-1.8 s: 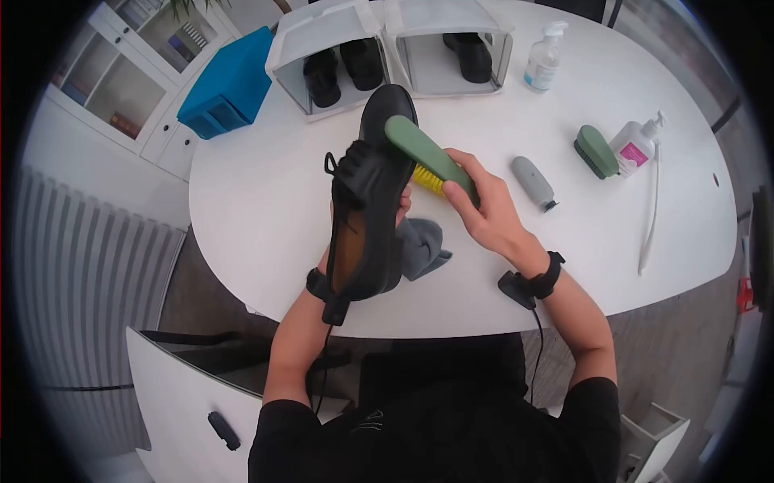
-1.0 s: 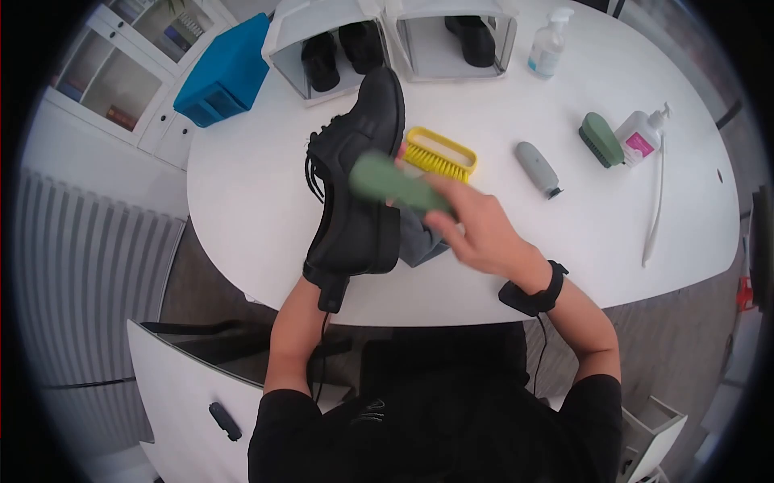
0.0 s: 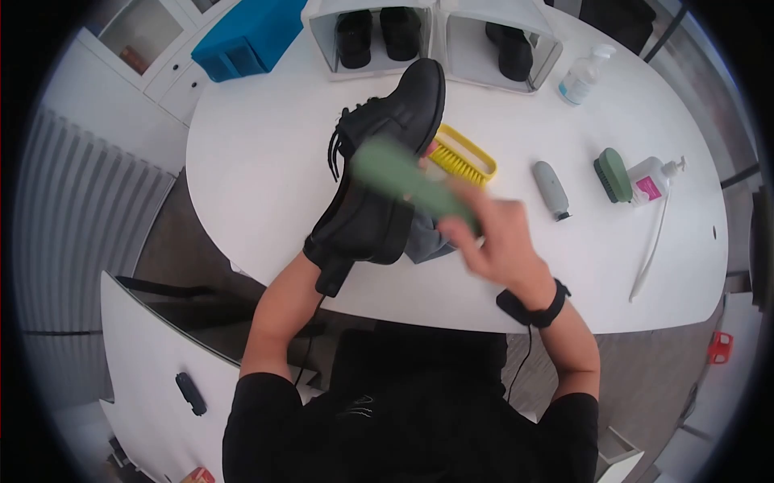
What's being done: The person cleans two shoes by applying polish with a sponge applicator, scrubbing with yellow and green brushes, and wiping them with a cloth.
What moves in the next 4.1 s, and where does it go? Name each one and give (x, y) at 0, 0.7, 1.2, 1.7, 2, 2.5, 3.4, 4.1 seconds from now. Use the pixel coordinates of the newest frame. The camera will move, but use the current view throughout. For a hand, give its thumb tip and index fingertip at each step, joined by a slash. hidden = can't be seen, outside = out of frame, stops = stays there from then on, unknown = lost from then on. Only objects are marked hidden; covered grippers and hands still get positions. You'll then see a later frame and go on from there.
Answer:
black lace-up shoe: (381, 163) (373, 159) (362, 158) (366, 166) (373, 157) (416, 171) (424, 177) (427, 182)
long-handled green brush: (414, 185) (358, 200) (379, 205) (366, 198) (370, 174) (406, 283) (448, 208) (384, 192)
left hand: (384, 134)/(417, 133) (396, 146)/(404, 122) (372, 130)/(399, 120) (374, 129)/(408, 118) (348, 123)/(397, 112) (371, 121)/(418, 128) (384, 125)/(435, 138) (398, 132)/(429, 136)
right hand: (436, 225)/(443, 188) (433, 213)/(453, 196) (436, 235)/(456, 234) (447, 226)/(460, 225) (479, 194)/(500, 207) (502, 277)/(515, 269) (529, 188)/(536, 199) (496, 196)/(503, 200)

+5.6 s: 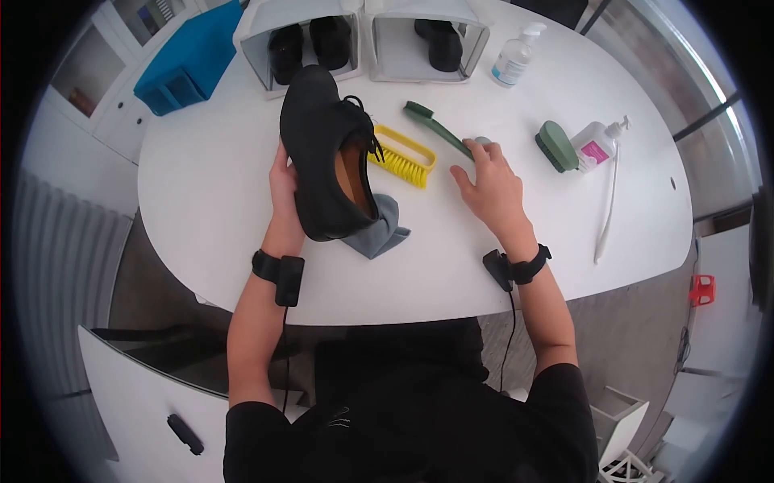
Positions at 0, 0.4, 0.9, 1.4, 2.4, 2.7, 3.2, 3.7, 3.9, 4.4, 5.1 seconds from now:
black lace-up shoe: (327, 157) (334, 153) (373, 183) (376, 181) (357, 174) (346, 168) (337, 163) (322, 158) (309, 144) (360, 197) (338, 177)
yellow scrub brush: (402, 156) (399, 160) (412, 101) (483, 82) (485, 90) (393, 169) (375, 174) (369, 235) (333, 257) (357, 161) (453, 160)
left hand: (289, 138)/(322, 130) (274, 133)/(332, 136) (353, 159)/(373, 163) (340, 154)/(389, 163) (351, 160)/(392, 158) (346, 158)/(379, 152) (310, 139)/(356, 138) (274, 139)/(335, 124) (249, 136)/(304, 110) (291, 139)/(360, 144) (279, 143)/(333, 146)
right hand: (455, 170)/(468, 144) (407, 167)/(425, 144) (426, 128)/(428, 84) (478, 109)/(488, 78) (454, 121)/(471, 92) (390, 209)/(392, 164) (394, 211)/(389, 164) (381, 256)/(378, 219) (384, 265)/(359, 243) (393, 172)/(396, 145) (455, 155)/(470, 132)

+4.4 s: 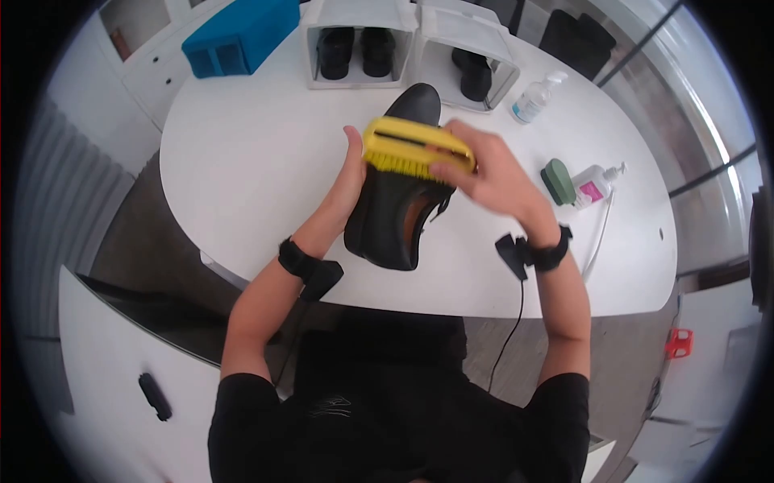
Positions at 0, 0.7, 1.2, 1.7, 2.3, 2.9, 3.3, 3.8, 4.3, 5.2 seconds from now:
black lace-up shoe: (395, 187) (376, 168) (439, 185) (444, 197) (447, 198) (444, 194) (445, 200) (447, 198) (451, 192) (437, 184)
yellow scrub brush: (417, 150) (448, 194) stops
grey polish applicator bottle: hidden hidden (521, 148) (488, 161) (504, 166) (549, 150) (528, 150) (518, 162) (519, 166) (539, 136)
left hand: (353, 122)/(402, 144) (337, 124)/(376, 141) (435, 143)/(437, 163) (453, 164)/(448, 170) (447, 168)/(445, 180) (436, 158)/(444, 176) (439, 164)/(449, 185) (438, 154)/(456, 185) (445, 146)/(473, 184) (435, 166)/(463, 183)
right hand: (438, 167)/(442, 148) (475, 172)/(489, 156) (513, 154)/(516, 146) (486, 174)/(502, 153) (508, 180)/(525, 159) (545, 157)/(560, 143) (523, 163)/(541, 148) (515, 181)/(529, 161) (519, 184)/(533, 163) (531, 141)/(545, 140)

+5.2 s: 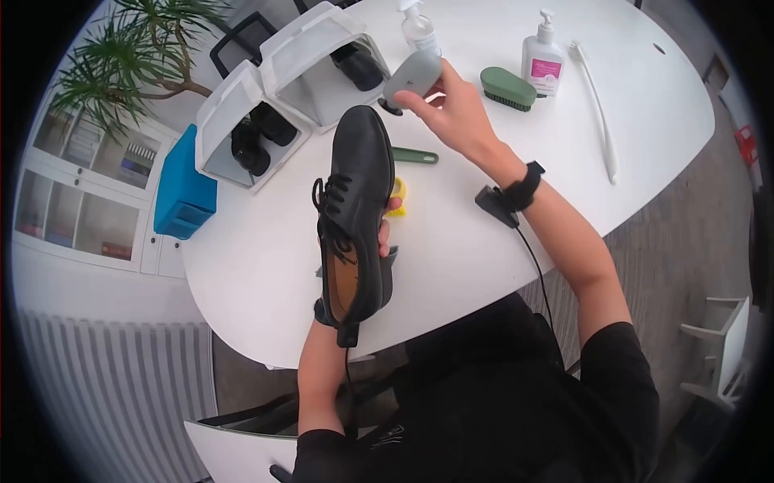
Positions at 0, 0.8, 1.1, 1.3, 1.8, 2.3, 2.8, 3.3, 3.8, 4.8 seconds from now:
black lace-up shoe: (357, 215) (349, 216) (352, 218) (346, 216) (347, 214) (346, 211) (338, 217) (332, 218) (306, 219) (318, 211)
grey polish applicator bottle: (411, 81) (386, 162) (408, 87) (394, 137) (381, 169) (371, 205) (390, 158) (376, 193) (364, 277) (369, 239)
left hand: (339, 206)/(385, 189) (341, 205)/(372, 191) (349, 211)/(380, 198) (338, 206)/(369, 191) (331, 210)/(366, 194) (322, 202)/(359, 189) (340, 207)/(358, 192) (332, 217)/(348, 203) (298, 208)/(315, 184) (290, 210)/(323, 193)
right hand: (395, 102)/(417, 80) (374, 185)/(390, 151) (397, 106)/(413, 77) (380, 158)/(391, 122) (368, 189)/(381, 153) (363, 237)/(360, 198) (373, 182)/(388, 156) (364, 217)/(372, 187) (366, 287)/(347, 263) (361, 264)/(355, 226)

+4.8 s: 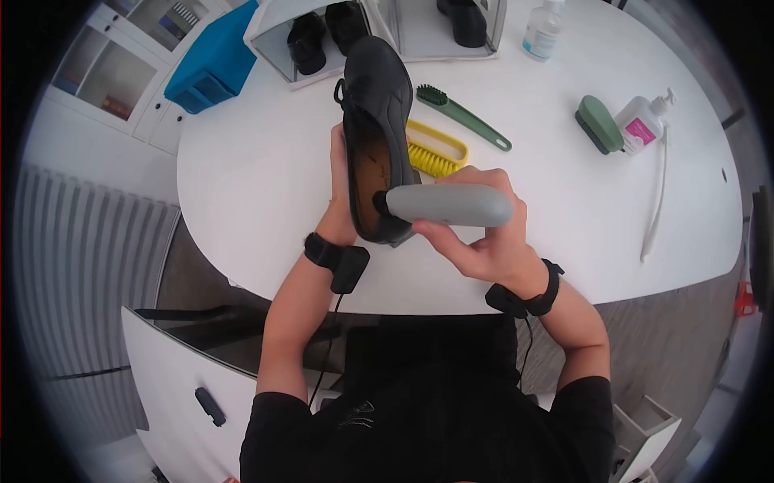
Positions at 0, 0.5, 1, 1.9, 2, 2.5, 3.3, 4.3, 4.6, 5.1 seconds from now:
black lace-up shoe: (377, 139) (393, 137) (403, 135) (417, 147) (412, 142) (420, 148) (413, 156) (431, 165) (415, 154) (403, 142)
grey polish applicator bottle: (446, 204) (515, 119) (432, 256) (434, 68) (415, 172) (409, 233) (398, 284) (446, 39) (394, 194) (421, 284)
left hand: (346, 124)/(391, 123) (339, 112)/(410, 112) (334, 101)/(386, 100) (340, 107)/(401, 105) (340, 107)/(398, 106) (346, 110)/(410, 117) (350, 111)/(400, 124) (374, 115)/(417, 124) (359, 110)/(409, 120) (334, 110)/(384, 112)
right hand: (419, 225)/(441, 182) (490, 129)/(508, 107) (450, 251)/(411, 232) (429, 89)/(434, 54) (419, 195)/(399, 164) (429, 230)/(390, 216) (430, 267)/(387, 264) (433, 63)/(448, 40) (402, 203)/(385, 178) (445, 277)/(407, 266)

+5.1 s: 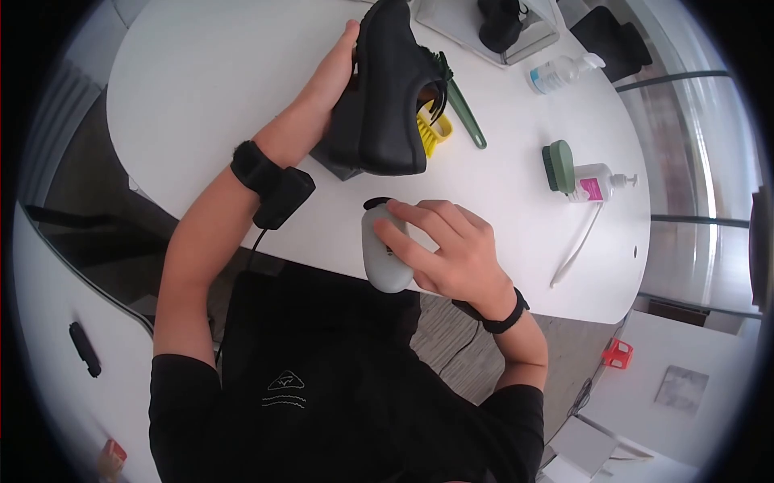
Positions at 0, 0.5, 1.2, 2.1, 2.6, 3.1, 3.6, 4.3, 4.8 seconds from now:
black lace-up shoe: (389, 94) (394, 112) (397, 105) (435, 80) (460, 10) (461, 1) stops
grey polish applicator bottle: (387, 246) (485, 74) (507, 148) (496, 163) (490, 171) stops
glossy black shoe: outside outside outside outside outside outside outside outside (342, 10)
left hand: (362, 27)/(402, 57) (401, 44)/(433, 81) (388, 41)/(414, 81) (373, 35)/(431, 77) (402, 61)/(429, 88) (411, 87)/(432, 96) (415, 100)/(414, 116) (403, 71)/(417, 71) (310, 9)/(361, 31)
right hand: (411, 246)/(384, 222) (460, 97)/(485, 68) (508, 147)/(507, 155) (446, 171)/(476, 154) (469, 25)/(481, 7) (450, 15)/outside outside (372, 7)/outside (331, 81)/(369, 40)

